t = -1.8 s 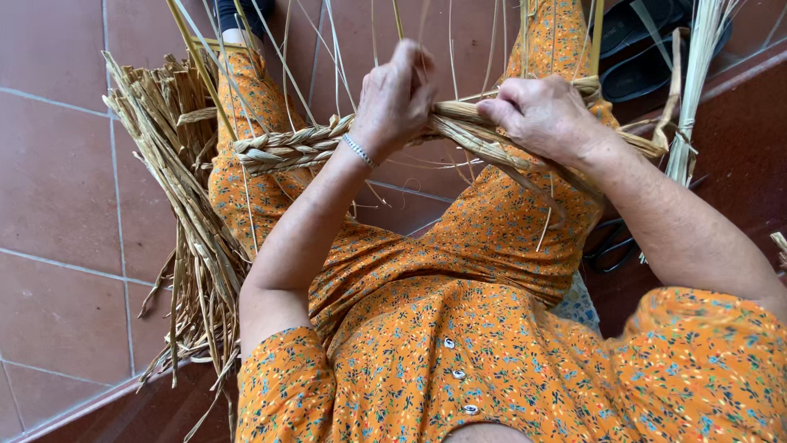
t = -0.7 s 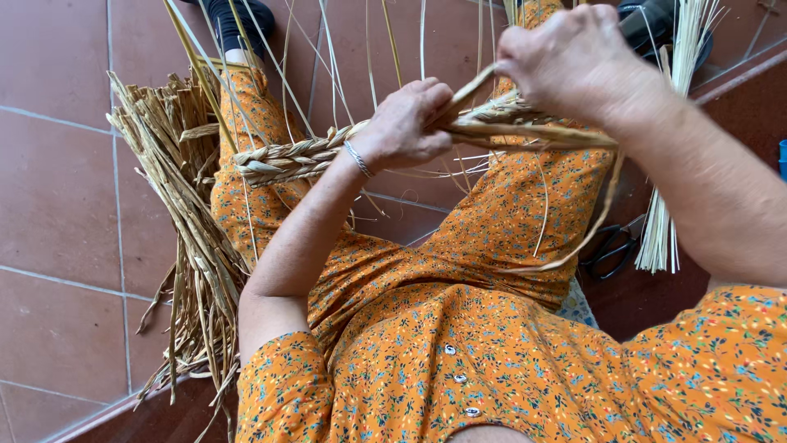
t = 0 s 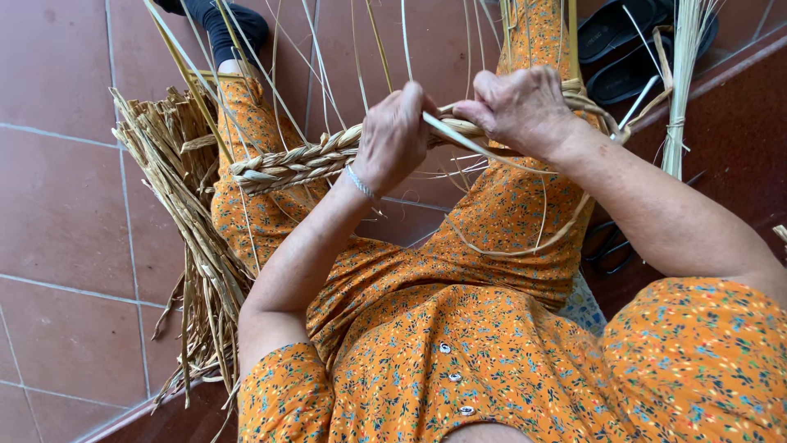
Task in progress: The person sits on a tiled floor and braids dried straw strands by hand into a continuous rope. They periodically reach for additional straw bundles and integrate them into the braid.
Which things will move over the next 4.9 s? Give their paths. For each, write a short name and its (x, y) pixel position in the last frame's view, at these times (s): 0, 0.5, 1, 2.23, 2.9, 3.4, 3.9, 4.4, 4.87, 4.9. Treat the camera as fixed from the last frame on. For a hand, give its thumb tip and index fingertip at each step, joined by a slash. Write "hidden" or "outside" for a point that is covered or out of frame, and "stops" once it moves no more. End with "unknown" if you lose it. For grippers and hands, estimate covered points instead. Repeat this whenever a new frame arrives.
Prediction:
braided straw weave on yellow wire frame: (400, 138) (406, 133) (408, 133) (399, 131) (401, 129) (395, 128) (390, 129) (396, 127) (366, 135) (366, 133)
left hand: (435, 114)/(426, 107) (432, 80)/(432, 80) (435, 86)/(442, 59) (454, 112)/(457, 105) (411, 95)/(403, 72) (446, 108)/(439, 102) (446, 85)/(426, 44) (446, 59)/(447, 76) (459, 116)/(454, 105) (461, 114)/(455, 104)
right hand: (457, 110)/(491, 104) (641, 135)/(654, 123) (508, 164)/(523, 120) (551, 75)/(549, 63) (692, 50)/outside (458, 96)/(496, 74) (496, 117)/(528, 91) (525, 124)/(530, 114) (452, 72)/(463, 68) (452, 71)/(466, 64)

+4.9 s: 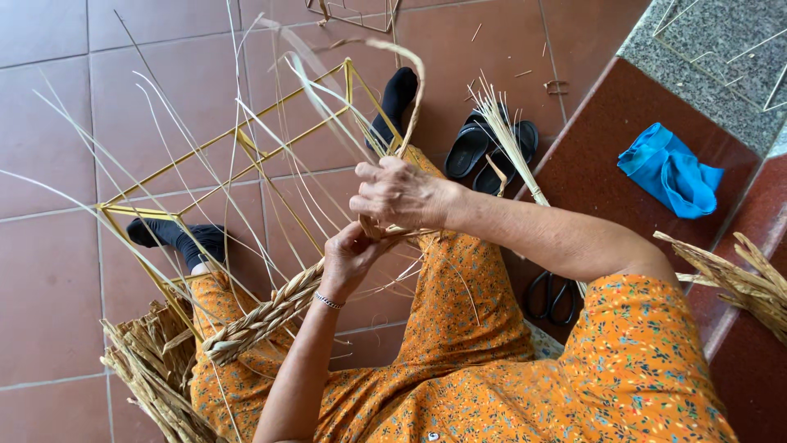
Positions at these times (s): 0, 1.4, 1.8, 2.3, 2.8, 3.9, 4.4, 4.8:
braided straw weave on yellow wire frame: (317, 281) (337, 273) (334, 275) stops
left hand: (390, 240)/(383, 234) (381, 210)/(362, 200) (389, 214)/(387, 202) (419, 241)/(403, 227) (400, 225)/(391, 216) (399, 202)/(396, 195) (423, 229)/(414, 208) (414, 204)/(410, 194)
right hand: (364, 215)/(371, 207) (407, 218)/(421, 211) (441, 237)/(446, 214) (414, 199)/(415, 197) (425, 202)/(433, 186) (442, 219)/(440, 207) (421, 194)/(418, 188) (431, 196)/(436, 191)

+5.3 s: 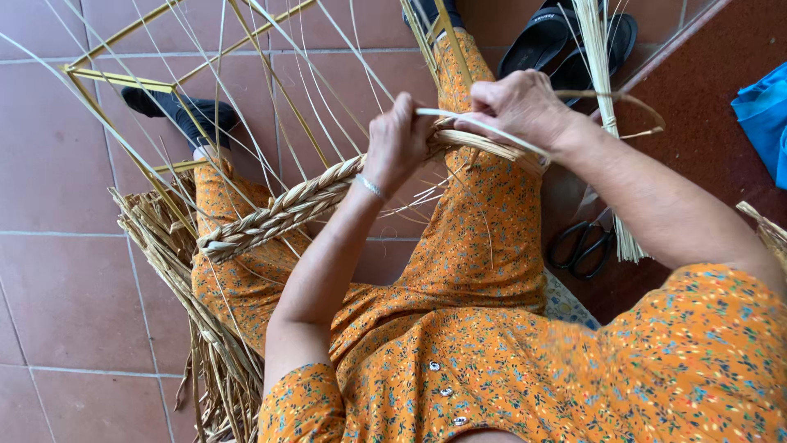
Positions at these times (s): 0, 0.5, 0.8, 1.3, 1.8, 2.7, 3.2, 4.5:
left hand: (431, 115)/(421, 114) (428, 100)/(380, 47) (451, 114)/(435, 89) (435, 98)/(415, 86) (469, 104)/(452, 106) (457, 106)/(441, 92) (461, 97)/(450, 95) (454, 96)/(439, 106)
right hand: (459, 124)/(484, 111) (466, 147)/(469, 116) (484, 59)/(474, 80) (459, 117)/(452, 105) (515, 43)/(521, 23) (478, 147)/(479, 104) (484, 80)/(487, 48) (548, 53)/(521, 58)

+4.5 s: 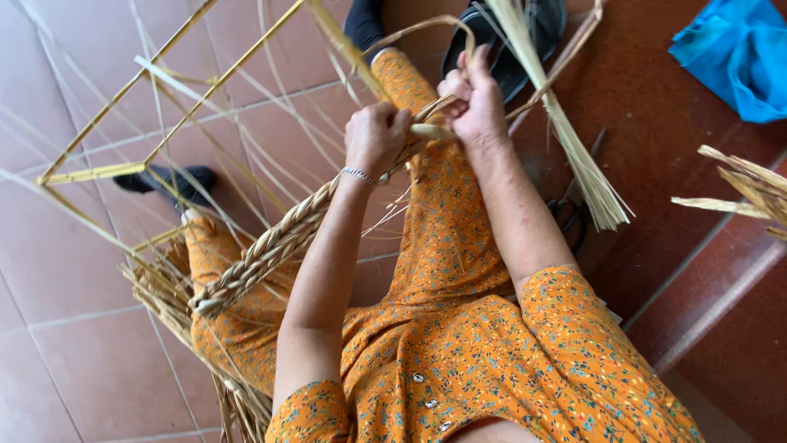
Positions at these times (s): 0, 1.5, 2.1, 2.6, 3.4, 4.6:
tied bundle of thin pale strips: (556, 113) (557, 79) (595, 80) (604, 96) stops
single thin pale strip: hidden (414, 9) (257, 13) (394, 87) (577, 187) (469, 182)
left hand: (406, 109)/(397, 121) outside outside outside (441, 55)/(440, 42) (403, 112)/(395, 109)
right hand: (487, 46)/(462, 57) (544, 80)/(554, 77) (589, 66)/(602, 54) (484, 102)/(475, 94) (580, 129)/(579, 109) (417, 108)/(412, 108)

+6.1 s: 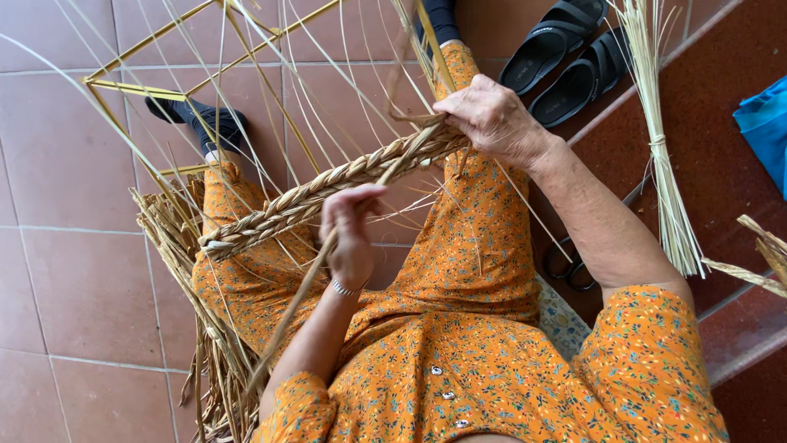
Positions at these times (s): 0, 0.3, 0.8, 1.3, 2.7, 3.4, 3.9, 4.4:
braided straw weave on yellow wire frame: (332, 187) (336, 189) (345, 202) (335, 202) (370, 202) (353, 193) stops
single thin pale strip: (523, 199) (514, 198) (517, 225) (520, 222) (510, 230) (531, 228) stops
single brown dried straw strand: hidden hidden hidden hidden hidden hidden (780, 282) (702, 306)
left hand: (337, 199)/(364, 193) (405, 242)/(412, 234) (441, 133)/(436, 135) (424, 157)/(415, 143) (228, 211)/(247, 211) (189, 217)/(177, 202) (261, 160)/(263, 153) (386, 205)/(391, 194)
right hand: (446, 121)/(438, 105) (448, 110)/(445, 105) (470, 138)/(467, 133) (461, 135)/(457, 131) (496, 104)/(487, 111) (571, 136)/(575, 132) (740, 282)/(752, 276) (554, 219)/(567, 212)

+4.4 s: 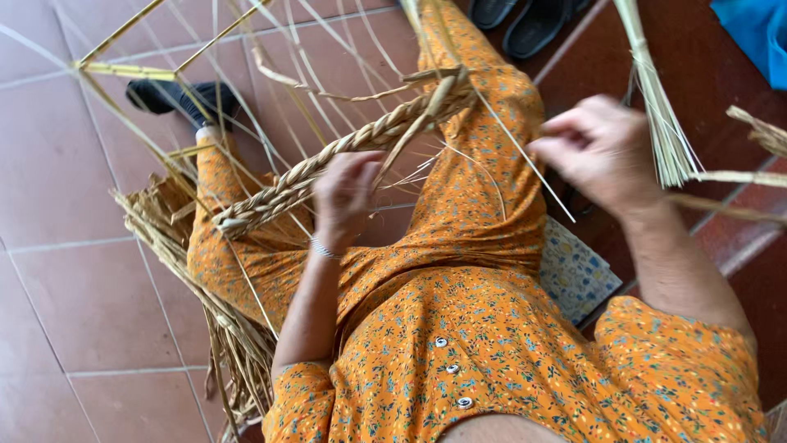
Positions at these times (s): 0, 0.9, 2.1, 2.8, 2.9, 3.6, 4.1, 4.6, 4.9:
braided straw weave on yellow wire frame: (338, 158) (338, 158) (337, 169) (332, 172) (333, 170) (331, 174) (331, 173) (332, 177) (334, 170)
single thin pale strip: (523, 150) (523, 150) (532, 168) (529, 168) (530, 167) (532, 172) stops
single brown dried straw strand: (701, 204) (351, 137) (544, 60) (351, 144) (334, 130) (263, 131) (283, 120) (314, 178) (331, 155)
left hand: (373, 162)/(376, 151) (210, 157)/(220, 144) (433, 101)/(422, 84) (395, 118)/(394, 101) (381, 108)/(375, 92) (382, 115)/(392, 116) (383, 131)/(364, 111) (395, 162)/(376, 145) (369, 129)/(364, 127)
right hand: (544, 148)/(556, 138) (484, 124)/(487, 112) (458, 96)/(461, 89) (431, 83)/(418, 79) (433, 96)/(422, 85) (428, 89)/(425, 86) (421, 103)/(423, 102) (419, 82)/(413, 72) (426, 117)/(414, 100)

